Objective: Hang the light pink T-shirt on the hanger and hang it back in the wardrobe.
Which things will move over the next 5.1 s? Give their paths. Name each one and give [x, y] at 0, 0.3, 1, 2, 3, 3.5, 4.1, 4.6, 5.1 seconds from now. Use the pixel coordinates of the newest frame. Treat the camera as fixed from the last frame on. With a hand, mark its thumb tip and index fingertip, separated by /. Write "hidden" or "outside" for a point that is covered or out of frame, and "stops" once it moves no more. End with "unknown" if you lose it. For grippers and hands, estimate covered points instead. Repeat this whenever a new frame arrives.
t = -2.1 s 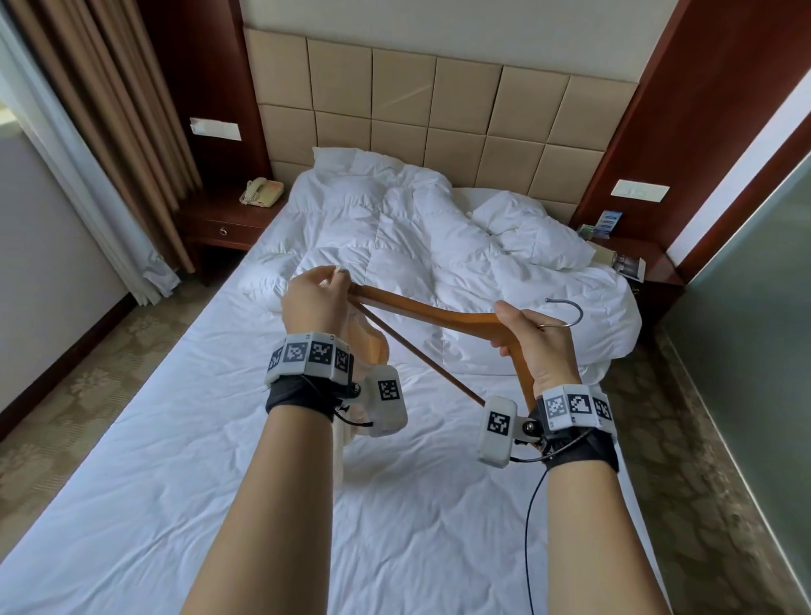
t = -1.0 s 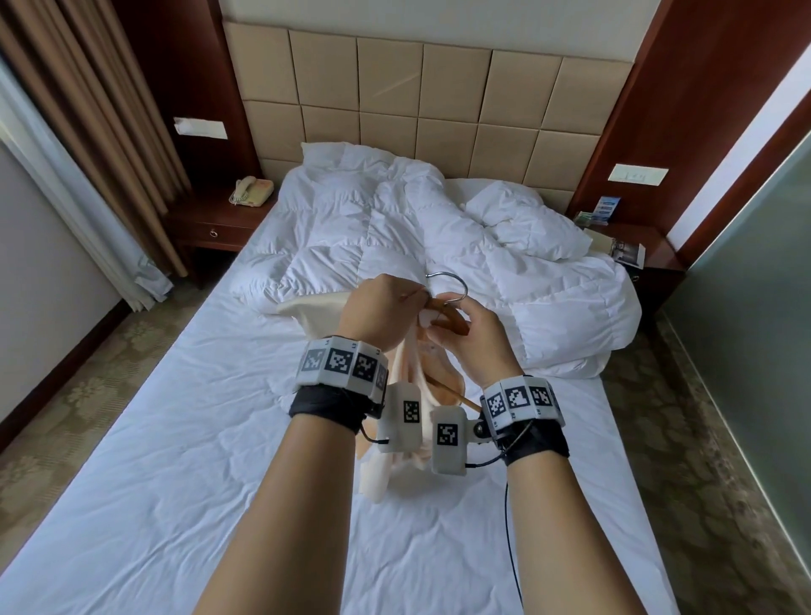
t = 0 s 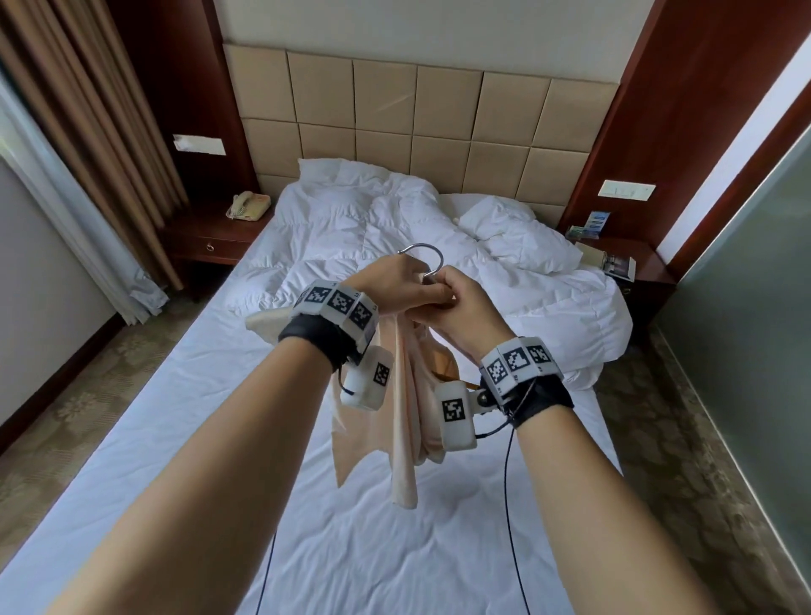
light pink T-shirt: [399, 393] [389, 392] [391, 364] [390, 343] [408, 356] [420, 366] [426, 382] [417, 378] [413, 381]
wooden hanger with metal hook: [424, 298] [408, 296] [397, 261] [387, 235] [400, 242] [407, 245] [432, 256] [459, 232] [503, 257]
left hand: [450, 296]/[422, 299] [439, 282]/[407, 297] [410, 247]/[379, 256] [386, 216]/[357, 223] [408, 224]/[368, 234] [414, 226]/[373, 236] [448, 221]/[421, 253] [379, 228]/[378, 272] [317, 277]/[324, 284]
right hand: [407, 312]/[420, 294] [410, 303]/[411, 305] [441, 300]/[445, 298] [514, 297]/[504, 305] [489, 260]/[482, 264] [482, 269]/[484, 279] [431, 277]/[435, 234] [461, 250]/[486, 237] [495, 273]/[528, 263]

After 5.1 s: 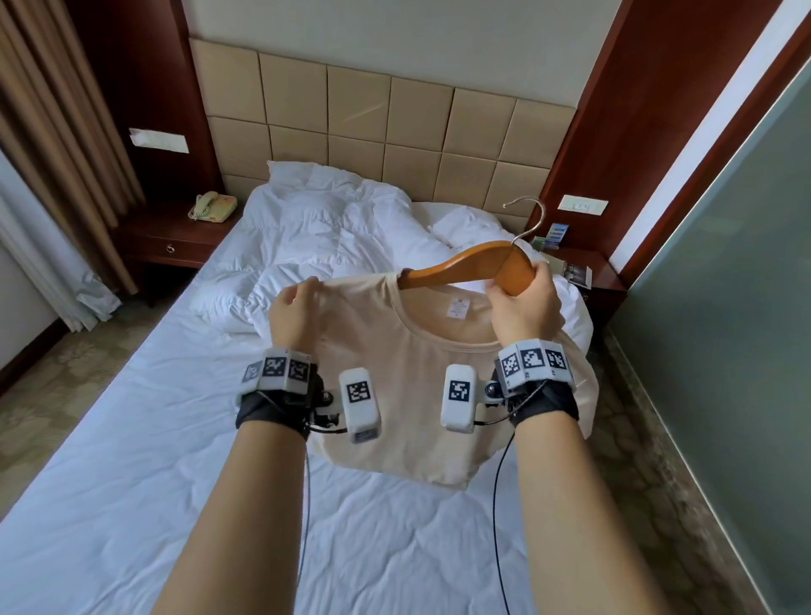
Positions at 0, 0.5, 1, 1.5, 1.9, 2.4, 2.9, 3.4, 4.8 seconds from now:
light pink T-shirt: [412, 380] [406, 401] [408, 414] [403, 412] [390, 419] [384, 418] [403, 427] [410, 436] outside
wooden hanger with metal hook: [497, 261] [487, 287] [459, 293] [399, 302] [368, 291] [361, 287] [387, 298] [437, 305] outside
left hand: [316, 277]/[321, 285] [306, 295]/[305, 310] [336, 300]/[344, 303] [412, 296]/[389, 316] [375, 280]/[348, 304] [365, 273]/[342, 300] [400, 288]/[372, 312] [360, 288]/[361, 326] outside
right hand: [490, 276]/[519, 267] [486, 311]/[505, 294] [462, 318]/[476, 305] [408, 326]/[418, 319] [477, 321]/[481, 356] [518, 337]/[495, 352] [440, 313]/[434, 329] [453, 331]/[472, 335] outside

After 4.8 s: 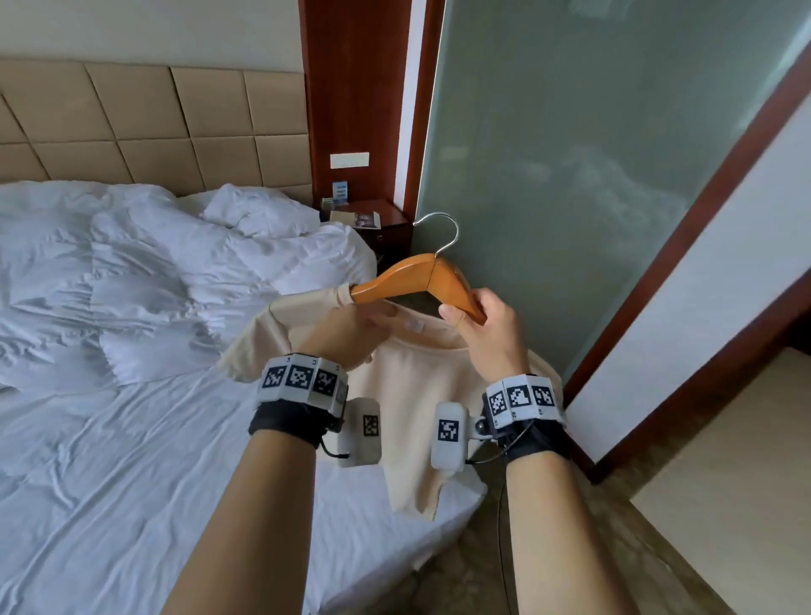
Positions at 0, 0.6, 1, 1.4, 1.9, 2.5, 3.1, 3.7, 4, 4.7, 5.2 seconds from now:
light pink T-shirt: [405, 399] [580, 445] [652, 411] [755, 387] outside outside outside outside outside outside outside
wooden hanger with metal hook: [426, 274] [628, 317] [732, 305] outside outside outside outside outside outside outside outside
left hand: [388, 322]/[397, 321] [585, 356]/[584, 367] [672, 317]/[682, 328] [780, 275]/[771, 287] outside outside outside outside outside outside outside
right hand: [443, 305]/[457, 312] [646, 347]/[655, 361] [743, 334]/[750, 353] outside outside outside outside outside outside outside outside

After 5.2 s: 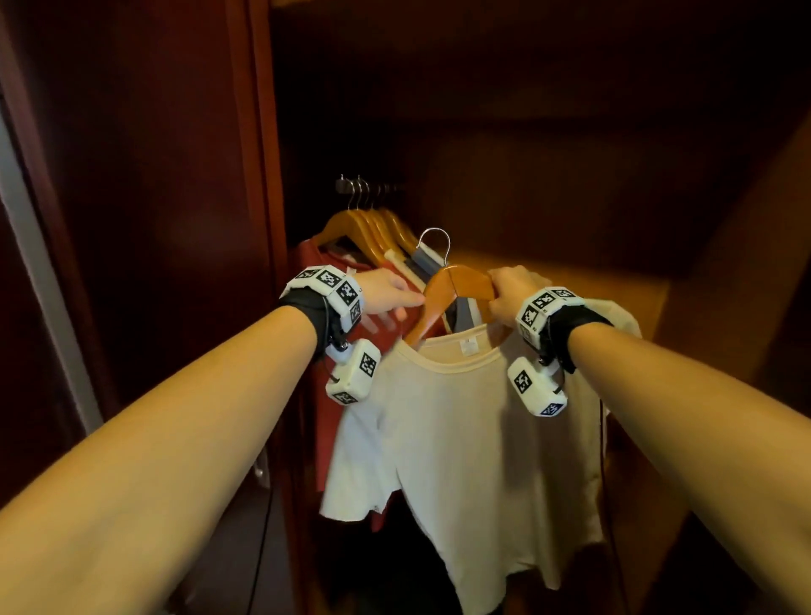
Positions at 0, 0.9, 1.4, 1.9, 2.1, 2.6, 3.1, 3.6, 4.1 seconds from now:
light pink T-shirt: [475, 450] [538, 453] [547, 428] [532, 385] [520, 372] [488, 336] [473, 298] [469, 291] [477, 302]
wooden hanger with metal hook: [456, 284] [543, 304] [551, 287] [524, 267] [507, 254] [447, 212] [414, 199] hidden hidden
left hand: [424, 297]/[415, 308] [466, 286]/[457, 286] [476, 274]/[463, 268] [457, 272]/[446, 270] [457, 268]/[435, 267] [435, 251]/[431, 251] [388, 187]/[381, 173] [382, 212]/[376, 195] [386, 213]/[374, 203]
right hand: [492, 301]/[488, 299] [578, 326]/[573, 332] [573, 311]/[577, 315] [547, 286]/[551, 282] [526, 271]/[533, 266] [461, 230]/[467, 218] [438, 224]/[441, 191] [429, 239]/[423, 199] [425, 230]/[434, 212]

